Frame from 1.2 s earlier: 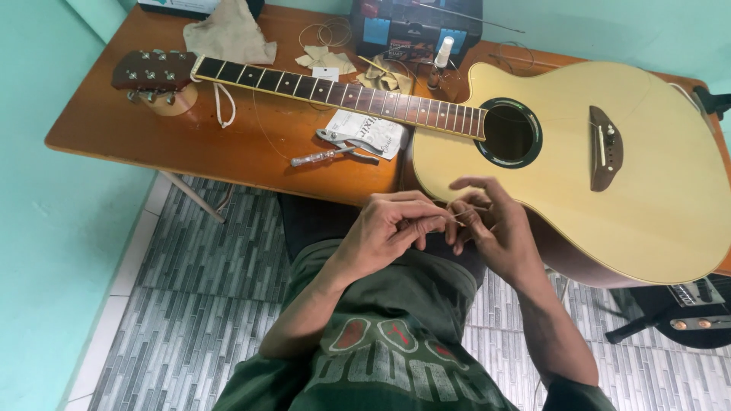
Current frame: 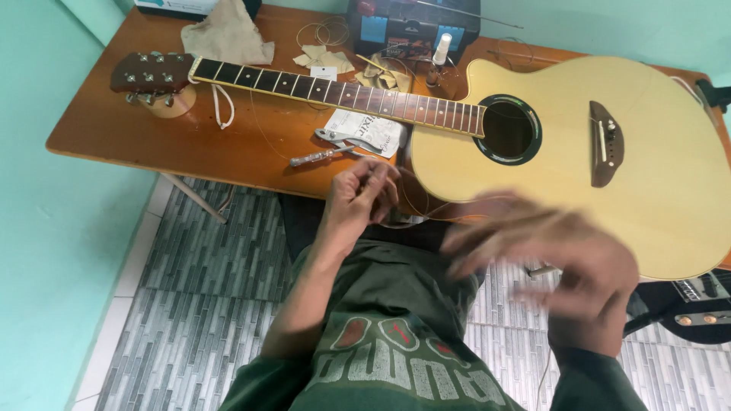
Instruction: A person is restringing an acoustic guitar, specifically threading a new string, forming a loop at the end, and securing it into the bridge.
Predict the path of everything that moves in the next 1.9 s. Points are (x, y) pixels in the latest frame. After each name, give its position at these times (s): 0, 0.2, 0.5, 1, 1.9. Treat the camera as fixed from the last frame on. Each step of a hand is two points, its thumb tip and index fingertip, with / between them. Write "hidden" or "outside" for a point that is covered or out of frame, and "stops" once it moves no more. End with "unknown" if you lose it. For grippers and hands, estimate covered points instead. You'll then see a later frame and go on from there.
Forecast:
coiled guitar string: (413, 203) (392, 196) (411, 199) (443, 205) (409, 228)
left hand: (387, 171)/(398, 179) (370, 156)/(385, 156) (414, 203)/(431, 196) (439, 221)/(442, 217) (412, 188)/(423, 190)
right hand: (509, 284)/(495, 243) (509, 322)/(461, 267) (543, 146)/(509, 129) (438, 179)/(428, 174) (450, 192)/(440, 184)

